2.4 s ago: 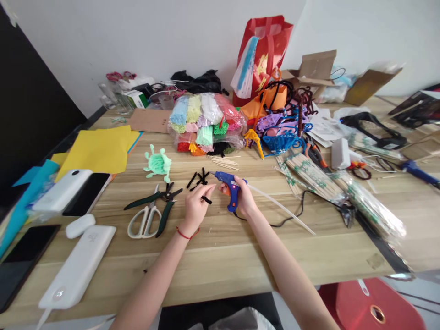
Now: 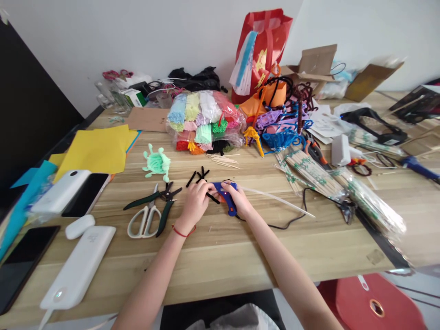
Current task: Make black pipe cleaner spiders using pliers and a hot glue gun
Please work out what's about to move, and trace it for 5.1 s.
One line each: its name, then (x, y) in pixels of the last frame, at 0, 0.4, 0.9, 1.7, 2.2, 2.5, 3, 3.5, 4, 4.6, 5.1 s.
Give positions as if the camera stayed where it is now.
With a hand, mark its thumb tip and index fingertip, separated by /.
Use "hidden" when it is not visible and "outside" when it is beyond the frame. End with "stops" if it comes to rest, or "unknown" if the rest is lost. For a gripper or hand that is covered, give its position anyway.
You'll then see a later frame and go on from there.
blue hot glue gun: (226, 190) (225, 189) (235, 177) (229, 182) (226, 184) (227, 184) (226, 184) (225, 186) (224, 190) (222, 190) (235, 178)
black pipe cleaner piece: (212, 198) (214, 198) (215, 203) (211, 206) (183, 188) (192, 192) (193, 192) (200, 206) (192, 199) (201, 198) (204, 204)
left hand: (204, 194)/(214, 193) (204, 194)/(214, 192) (213, 194)/(217, 195) (212, 193)/(216, 191) (202, 180)/(206, 185) (211, 186)/(205, 191) (209, 183)/(212, 182) (211, 191)/(215, 183) (210, 187)/(209, 187) (206, 186)/(208, 187) (212, 191)/(213, 183)
right hand: (222, 184)/(222, 188) (223, 182)/(221, 186) (240, 172)/(233, 180) (234, 176)/(230, 182) (231, 177)/(226, 183) (231, 178)/(227, 183) (230, 178)/(226, 183) (227, 180)/(223, 185) (223, 184)/(219, 187) (222, 185)/(219, 188) (241, 172)/(232, 182)

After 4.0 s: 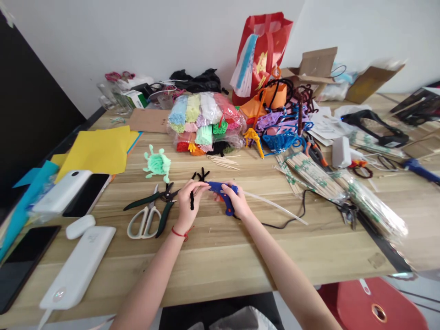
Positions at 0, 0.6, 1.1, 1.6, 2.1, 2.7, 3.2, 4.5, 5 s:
blue hot glue gun: (223, 191) (221, 191) (234, 179) (233, 181) (234, 181) (231, 174) (235, 177) stops
black pipe cleaner piece: (192, 200) (200, 199) (203, 205) (204, 209) stops
right hand: (222, 185)/(219, 188) (221, 186)/(218, 188) (240, 173)/(231, 183) (231, 179)/(230, 183) (233, 181)/(231, 183) (236, 174)/(232, 178) (237, 176)/(239, 178) stops

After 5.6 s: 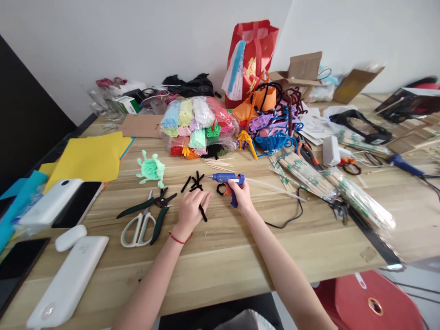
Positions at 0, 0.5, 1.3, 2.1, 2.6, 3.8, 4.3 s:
blue hot glue gun: (228, 180) (230, 180) (228, 180) (229, 180) (228, 179) (225, 181) (216, 187)
left hand: (209, 197)/(210, 196) (209, 197)/(210, 196) (209, 198)/(210, 196) (209, 197)/(210, 196) (209, 198)/(210, 196) (207, 197)/(212, 191) (203, 197)/(208, 186)
right hand: (229, 180)/(233, 182) (230, 179)/(235, 181) (228, 180)/(234, 182) (229, 180)/(233, 183) (227, 181)/(233, 182) (221, 185)/(228, 183) (215, 189)/(221, 189)

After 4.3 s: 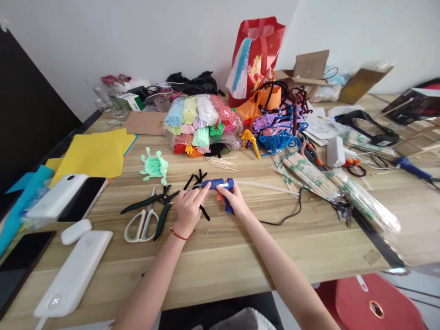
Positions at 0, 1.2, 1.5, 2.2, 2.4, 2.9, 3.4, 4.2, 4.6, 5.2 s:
blue hot glue gun: (219, 185) (219, 185) (219, 186) (227, 179) (229, 180) (230, 179) (230, 180) (232, 175) (235, 177) (236, 175)
black pipe cleaner piece: (204, 212) (206, 212) (205, 210) (205, 207) (204, 206) (204, 206) (203, 207) (194, 195) (195, 191) (199, 187)
left hand: (206, 195)/(211, 184) (202, 197)/(211, 189) (203, 196)/(209, 192) (205, 193)/(207, 196) (204, 192)/(205, 194) (207, 193)/(206, 196) (206, 193)/(205, 195) (193, 187)/(195, 181) (198, 189)/(198, 182) (202, 188)/(202, 183)
right hand: (218, 186)/(224, 187) (218, 187)/(223, 187) (218, 187)/(223, 186) (226, 180)/(231, 179) (222, 184)/(233, 178) (224, 184)/(234, 177) (223, 184)/(234, 178) (229, 179)/(237, 175) (239, 172)/(239, 180) (239, 172)/(239, 181)

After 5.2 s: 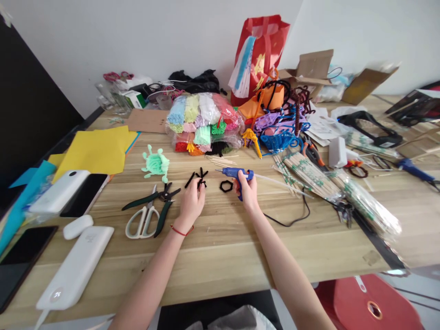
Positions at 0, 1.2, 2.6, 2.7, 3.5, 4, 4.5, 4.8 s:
right hand: (240, 171)/(240, 180) (231, 176)/(239, 177) (229, 180)/(237, 175) (229, 179)/(237, 175) (232, 176)/(237, 179) stops

